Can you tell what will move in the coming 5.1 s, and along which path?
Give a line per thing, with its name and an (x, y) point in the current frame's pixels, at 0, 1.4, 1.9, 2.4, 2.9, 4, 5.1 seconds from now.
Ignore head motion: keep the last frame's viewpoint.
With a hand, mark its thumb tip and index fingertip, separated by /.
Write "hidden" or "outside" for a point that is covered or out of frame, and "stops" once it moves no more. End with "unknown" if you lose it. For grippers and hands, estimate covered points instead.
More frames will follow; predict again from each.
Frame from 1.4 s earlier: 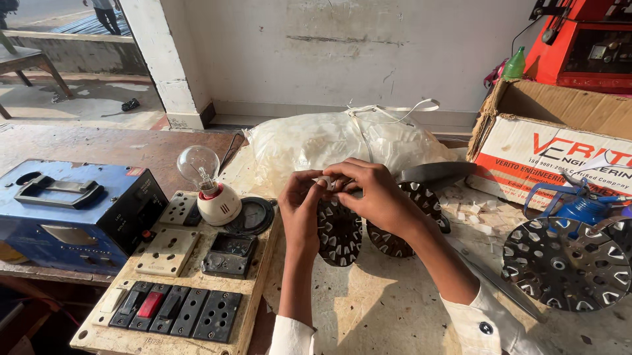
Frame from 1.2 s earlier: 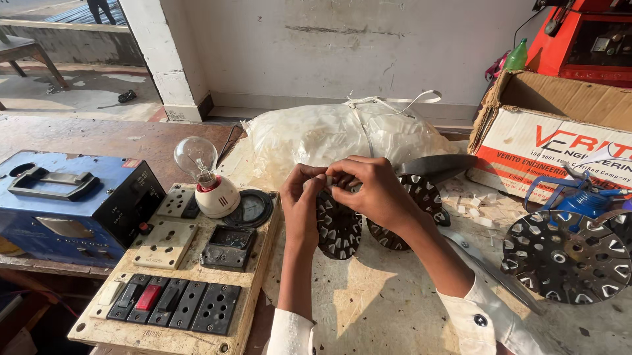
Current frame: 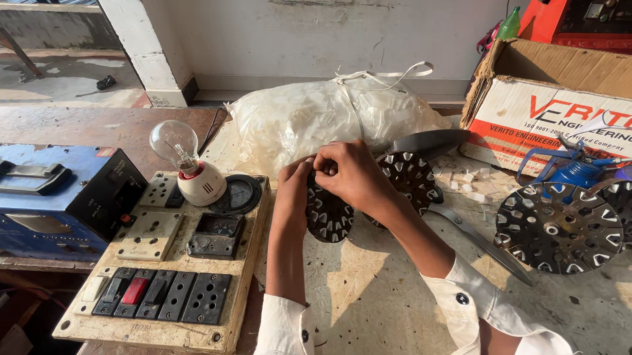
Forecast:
small white insulation piece: hidden hidden hidden hidden (435, 140) (389, 154) (396, 158)
left hand: (307, 162)/(320, 157) (325, 174)/(318, 150) (321, 167)/(311, 145) (403, 171)/(390, 140) (377, 165)/(371, 165) (365, 165)/(368, 148) (361, 163)/(357, 151)
right hand: (318, 174)/(320, 168) (364, 152)/(363, 132) (490, 161)/(485, 152) (440, 171)/(444, 160) (444, 137)/(438, 136) (392, 153)/(389, 147) (396, 158)/(397, 152)

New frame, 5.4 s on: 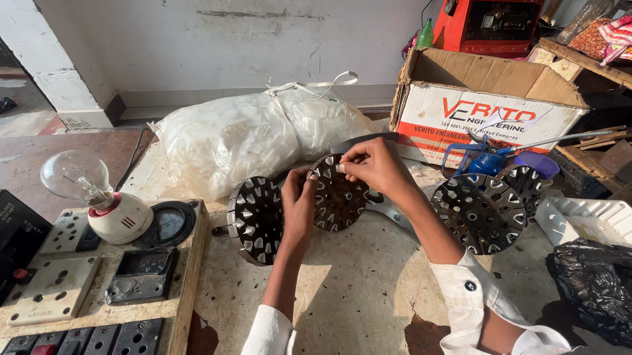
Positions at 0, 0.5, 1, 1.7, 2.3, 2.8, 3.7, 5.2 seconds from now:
small white insulation piece: hidden hidden hidden hidden hidden (371, 145) (325, 158) hidden
left hand: (313, 175)/(316, 168) (313, 163)/(323, 161) (328, 153)/(326, 157) (337, 169)/(322, 160) (315, 156)/(316, 164) (314, 153)/(318, 147) (321, 156)/(320, 150) (356, 172)/(334, 155)
right hand: (340, 168)/(341, 166) (339, 167)/(344, 168) (337, 172)/(341, 163) (401, 180)/(396, 177) (406, 173)/(405, 170) (374, 145)/(371, 141) (327, 167)/(324, 147) (372, 184)/(366, 163)

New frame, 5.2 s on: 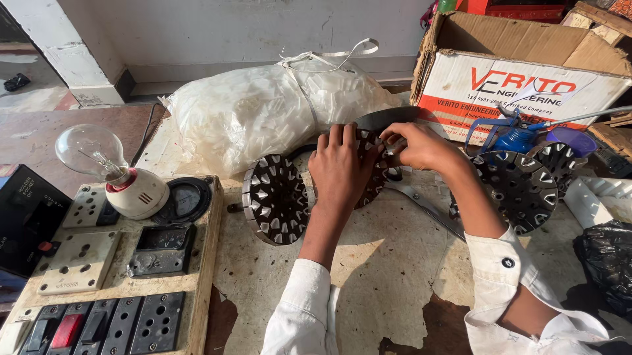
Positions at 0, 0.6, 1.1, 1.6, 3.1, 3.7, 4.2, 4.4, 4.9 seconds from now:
slotted round metal stator with brownish face: (359, 170) (355, 171) (355, 171) (354, 171) (354, 172) (349, 174) stops
small white insulation piece: hidden hidden hidden hidden (367, 142) (363, 152) (353, 151) hidden hidden
left hand: (375, 148)/(352, 130) (356, 153)/(333, 135) (361, 153)/(332, 140) (360, 150)/(333, 138) (344, 129)/(342, 121) (338, 132)/(332, 134) (327, 133)/(324, 135) (340, 134)/(335, 110) (359, 151)/(340, 136)
right hand: (391, 162)/(385, 139) (426, 165)/(423, 161) (404, 176)/(411, 162) (407, 158)/(408, 155) (372, 145)/(372, 140) (368, 152)/(369, 156) (355, 148)/(365, 151) (399, 126)/(402, 132) (418, 157)/(416, 147)

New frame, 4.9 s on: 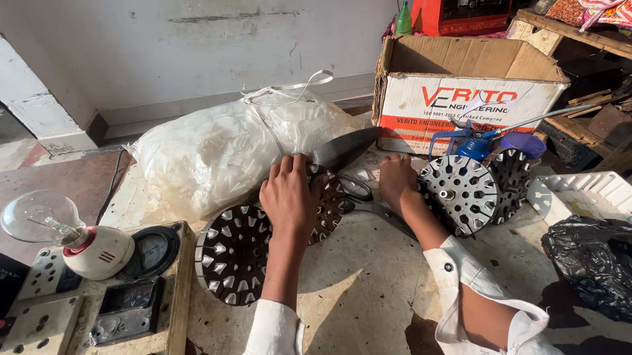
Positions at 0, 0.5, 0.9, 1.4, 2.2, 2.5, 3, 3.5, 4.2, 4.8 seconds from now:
slotted round metal stator with brownish face: (316, 203) (311, 206) (308, 197) (307, 200) (307, 200) (307, 200) (307, 200) (300, 200) stops
small white insulation piece: hidden hidden (376, 155) (306, 151) (312, 161) (313, 162) (316, 158) (307, 170) hidden hidden
left hand: (325, 178)/(304, 166) (300, 165)/(289, 174) (277, 167)/(274, 179) (294, 151)/(294, 146) (307, 157)/(300, 150) (307, 158)/(305, 155) (267, 155)/(268, 141) (279, 160)/(280, 172) (309, 178)/(282, 171) (302, 174)/(276, 173)
right hand: (386, 175)/(384, 165) (387, 170)/(386, 171) (379, 161)/(376, 148) (320, 159)/(313, 147) (316, 173)/(313, 158) (315, 176)/(309, 157) (315, 160)/(318, 156) (308, 170)/(308, 173) (318, 178)/(322, 161) (377, 179)/(366, 164)

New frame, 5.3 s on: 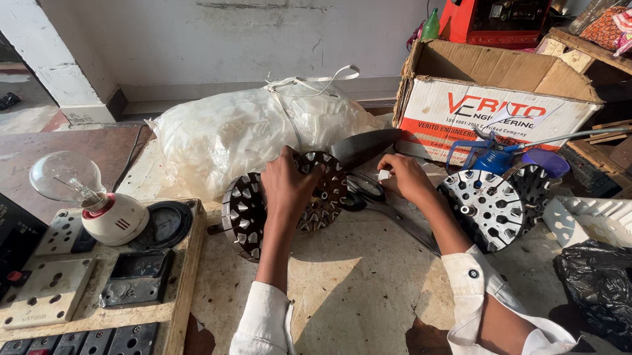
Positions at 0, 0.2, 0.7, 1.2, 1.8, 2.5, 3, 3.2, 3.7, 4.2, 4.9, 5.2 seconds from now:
small white insulation piece: (384, 175) (386, 176) (381, 157) (333, 157) (321, 147) (328, 159) (331, 171) (332, 169) (332, 169) hidden hidden hidden
left hand: (321, 169)/(294, 164) (321, 166)/(294, 166) (317, 152)/(300, 152) (326, 154)/(321, 149) (319, 155)/(313, 140) (319, 162)/(314, 144) (299, 150)/(297, 169) (311, 147)/(296, 176) (307, 145)/(297, 166) (338, 168)/(316, 152) (316, 174)/(305, 156) (317, 170)/(305, 155)
right hand: (379, 183)/(381, 169) (382, 183)/(384, 175) (379, 147)/(380, 139) (336, 155)/(338, 152) (325, 173)/(322, 139) (339, 170)/(341, 159) (330, 170)/(334, 175) (331, 169)/(337, 173) (328, 169)/(338, 164) (400, 167)/(396, 168) (405, 193)/(403, 190) (398, 189)/(400, 180)

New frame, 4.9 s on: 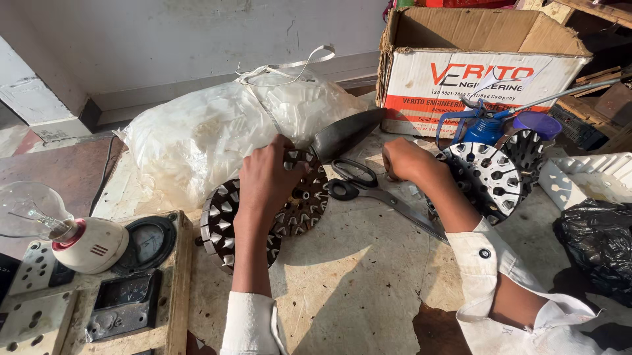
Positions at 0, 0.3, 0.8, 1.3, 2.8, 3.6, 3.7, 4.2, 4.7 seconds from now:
slotted round metal stator with brownish face: (294, 192) (295, 191) (293, 191) (311, 174) stops
left hand: (302, 167)/(287, 150) (302, 163)/(288, 149) (289, 149)/(282, 151) (285, 142)/(284, 144) (288, 139)/(284, 127) (293, 139)/(293, 135) stops
right hand: (397, 174)/(395, 171) (389, 170)/(390, 161) (372, 154)/(373, 151) (372, 156)/(370, 152) (326, 149)/(326, 144) (322, 151)/(319, 145) (320, 150)/(317, 141) (318, 151)/(320, 140) (317, 149)/(316, 146)

